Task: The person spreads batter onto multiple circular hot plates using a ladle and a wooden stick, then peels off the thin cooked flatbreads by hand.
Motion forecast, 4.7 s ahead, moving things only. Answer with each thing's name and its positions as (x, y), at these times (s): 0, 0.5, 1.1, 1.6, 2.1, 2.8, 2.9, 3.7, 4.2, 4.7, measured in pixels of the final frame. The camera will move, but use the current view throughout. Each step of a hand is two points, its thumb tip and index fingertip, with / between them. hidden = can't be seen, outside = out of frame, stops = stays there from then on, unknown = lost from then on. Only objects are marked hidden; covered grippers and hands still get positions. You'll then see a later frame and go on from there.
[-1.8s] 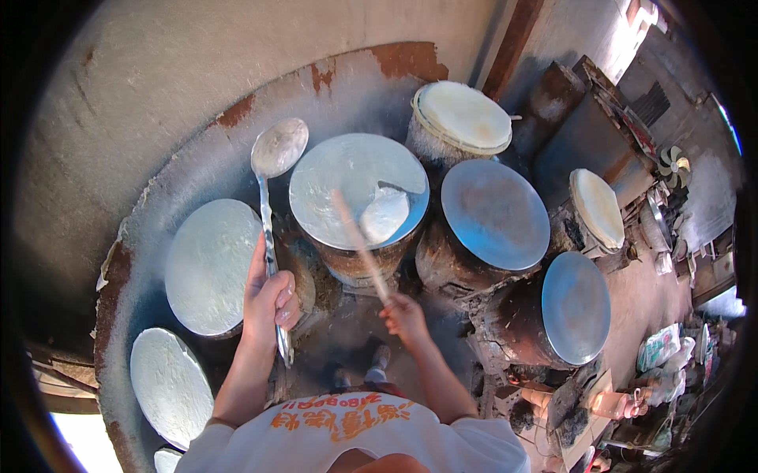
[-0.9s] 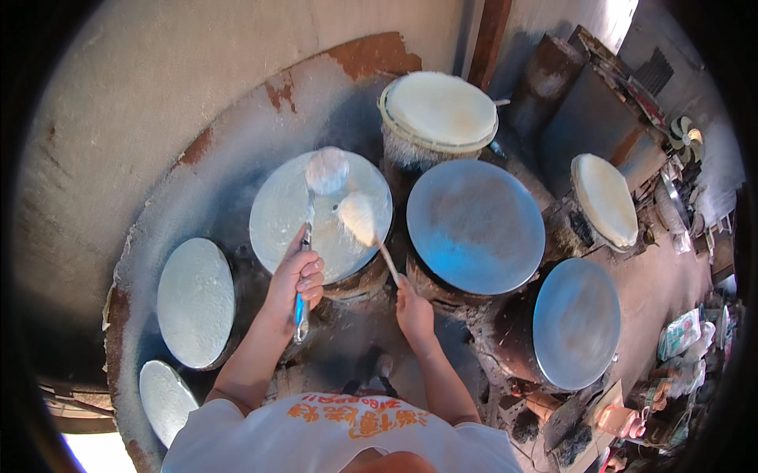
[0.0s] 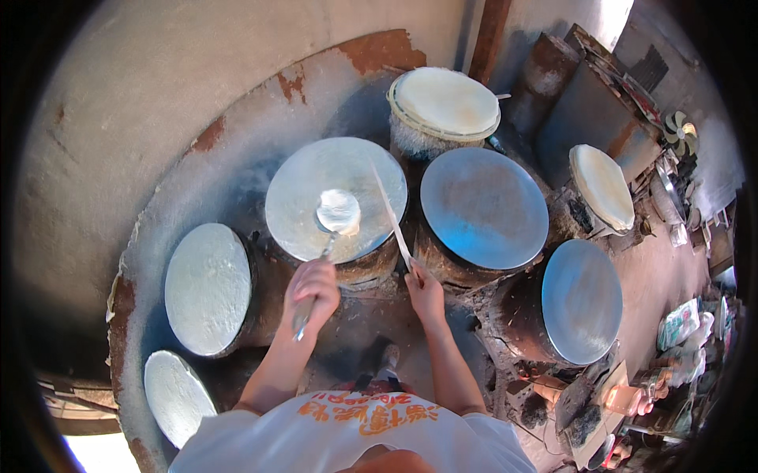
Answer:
metal ladle: (326, 251) (329, 204) (529, 231) (501, 182) (473, 172) (468, 157) (465, 162) (462, 162) (438, 176) (442, 199)
flat wooden spreading stick: (393, 220) (367, 317) (536, 250) (547, 226) (514, 200) (509, 188) (493, 186) (492, 175) (478, 214) (488, 202)
left hand: (309, 259)/(301, 268) (323, 215)/(306, 240) (532, 228)/(526, 219) (509, 194)/(501, 175) (471, 183)/(470, 176) (461, 186)/(468, 170) (464, 187)/(466, 165) (468, 201)/(458, 174) (457, 219)/(432, 186) (464, 244)/(431, 211)
right hand: (399, 286)/(402, 272) (403, 344)/(402, 332) (504, 289)/(513, 275) (528, 277)/(534, 261) (515, 260)/(515, 244) (525, 234)/(521, 222) (515, 229)/(509, 215) (523, 210)/(515, 200) (525, 222)/(518, 217) (533, 229)/(525, 220)

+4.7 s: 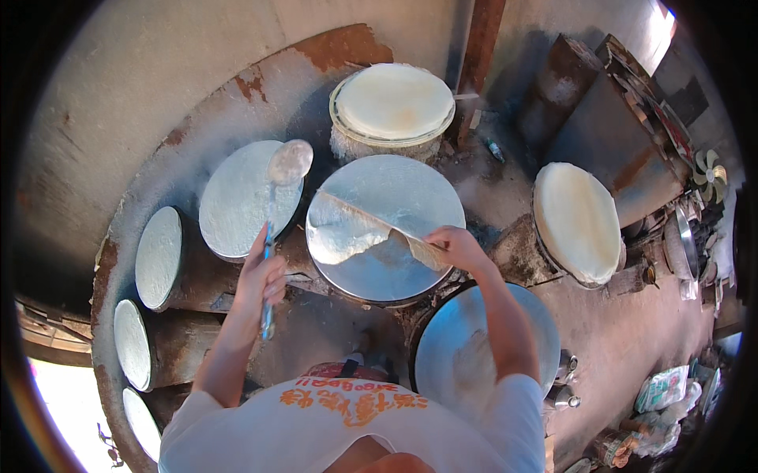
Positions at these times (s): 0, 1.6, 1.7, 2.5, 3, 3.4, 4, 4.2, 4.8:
metal ladle: (271, 221) (185, 229) (203, 233) (327, 257) (342, 252) (326, 290) (403, 421) (485, 434) (519, 376)
flat wooden spreading stick: (381, 222) (348, 320) (374, 318) (431, 303) (412, 286) (408, 301) (410, 408) (492, 441) (520, 403)
left hand: (278, 269)/(266, 230) (192, 286)/(190, 238) (207, 293)/(206, 243) (316, 309)/(326, 254) (351, 265)/(350, 255) (317, 288)/(304, 295) (381, 415)/(352, 424) (482, 434)/(466, 440) (505, 397)/(523, 369)
right hand: (438, 262)/(429, 250) (344, 347)/(354, 337) (367, 354)/(376, 343) (418, 351)/(429, 335) (423, 339)/(430, 323) (402, 329)/(411, 315) (404, 439)/(414, 429) (463, 455)/(480, 449) (463, 431)/(484, 425)

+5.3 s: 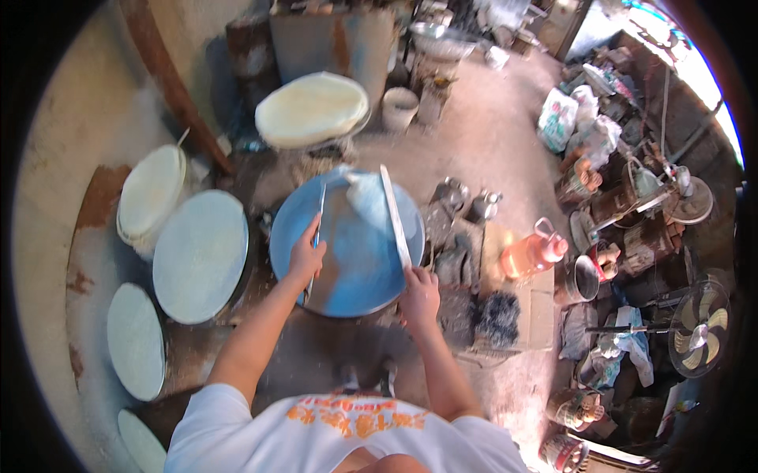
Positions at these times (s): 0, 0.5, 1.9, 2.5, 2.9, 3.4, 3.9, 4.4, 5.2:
metal ladle: (320, 222) (295, 238) (267, 259) (264, 288) (262, 296) (244, 306) (193, 335) (188, 330) (298, 289)
flat wooden spreading stick: (396, 222) (365, 212) (332, 204) (357, 254) (346, 251) (373, 303) (317, 316) (325, 309) (412, 286)
left hand: (322, 242)/(320, 214) (305, 263)/(292, 233) (299, 296)/(271, 275) (293, 321)/(264, 298) (298, 334)/(263, 308) (282, 338)/(246, 307) (229, 383)/(199, 346) (226, 385)/(199, 348) (321, 340)/(295, 300)
right hand: (405, 283)/(401, 265) (394, 261)/(385, 247) (389, 227)/(377, 224) (404, 248)/(393, 244) (417, 247)/(400, 242) (443, 310)/(430, 309) (321, 347)/(323, 338) (351, 354)/(351, 346) (437, 316)/(432, 306)

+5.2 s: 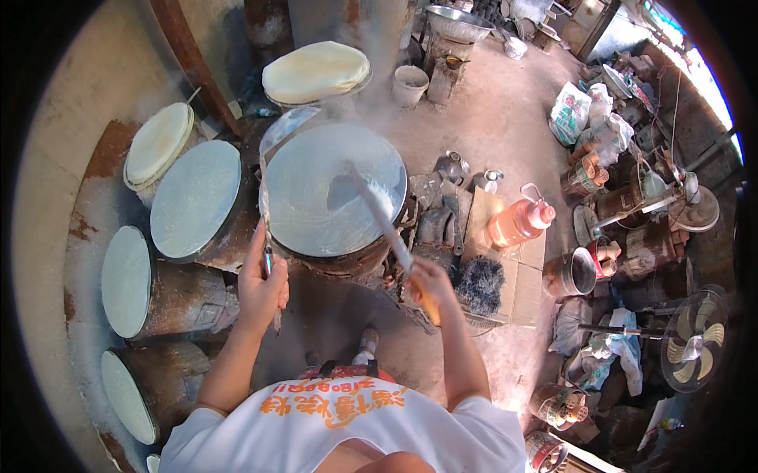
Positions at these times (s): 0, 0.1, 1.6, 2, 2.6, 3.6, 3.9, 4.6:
metal ladle: (264, 213) (281, 199) (285, 230) (296, 246) (319, 262) outside outside hidden
flat wooden spreading stick: (390, 236) (401, 196) (361, 178) (354, 196) (378, 219) outside outside outside
left hand: (280, 265)/(261, 225) (298, 254)/(278, 213) (297, 248)/(283, 224) (309, 249)/(294, 234) (323, 260)/(323, 279) outside outside outside
right hand: (413, 269)/(409, 260) (417, 233)/(411, 227) (403, 221)/(396, 210) (417, 217)/(405, 207) (409, 260)/(407, 247) outside outside outside

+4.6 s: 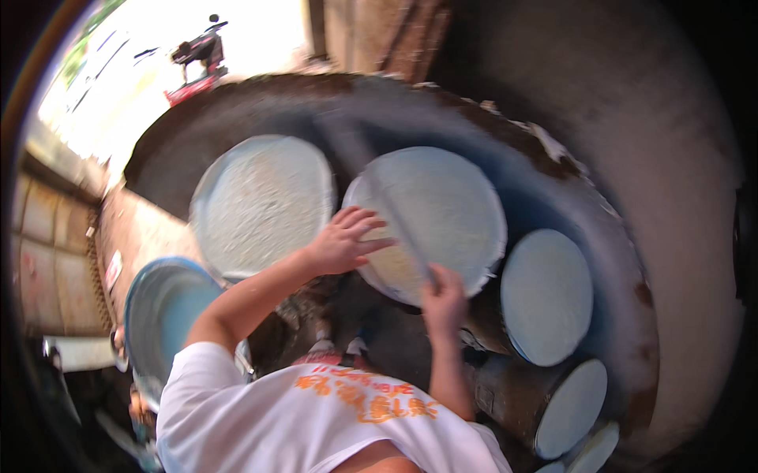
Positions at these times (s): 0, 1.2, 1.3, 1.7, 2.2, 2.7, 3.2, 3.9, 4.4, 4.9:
flat wooden spreading stick: (388, 210) (472, 154) (478, 149) (470, 133) (626, 146) (268, 81) (294, 93) (536, 169) (589, 456) outside
thin round flatbread: (426, 222) (426, 222) (426, 222) (430, 225) (433, 222) (265, 206) (276, 214) (327, 277) (513, 450) outside
thin round flatbread: (262, 206) (262, 206) (262, 206) (262, 206) (262, 206) hidden hidden (326, 283) (512, 456) outside
left hand: (366, 259)/(390, 241) (208, 327)/(207, 329) (202, 318)/(198, 319) (362, 168)/(361, 142) (369, 163)/(364, 160) (204, 154)/(204, 158) (224, 168)/(220, 170) (219, 301)/(218, 285) (569, 449)/(572, 442) outside
right hand: (429, 283)/(435, 270) (495, 213)/(502, 213) (501, 214)/(509, 217) (503, 219)/(511, 223) (541, 246)/(552, 250) (312, 127)/(316, 126) (328, 141)/(333, 140) (436, 258)/(443, 245) outside outside

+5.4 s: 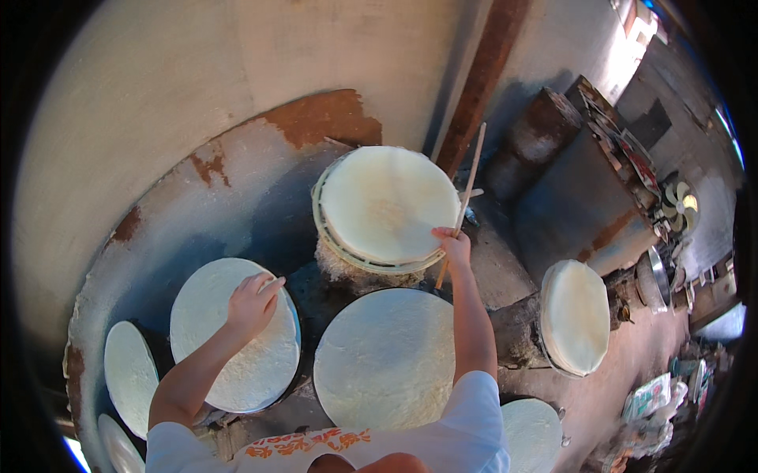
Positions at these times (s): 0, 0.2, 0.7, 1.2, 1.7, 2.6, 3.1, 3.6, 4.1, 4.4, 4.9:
metal ladle: outside outside outside outside outside hidden hidden hidden hidden hidden (120, 457)
flat wooden spreading stick: (464, 203) (451, 178) (162, 438) outside outside outside hidden hidden outside (149, 460) (138, 457)
thin round flatbread: (388, 205) (370, 214) stops
left hand: (274, 295)/(281, 284) (237, 384)/(239, 370) outside outside outside unknown
right hand: (438, 232)/(439, 231) (445, 235)/(441, 232) outside outside outside outside unknown

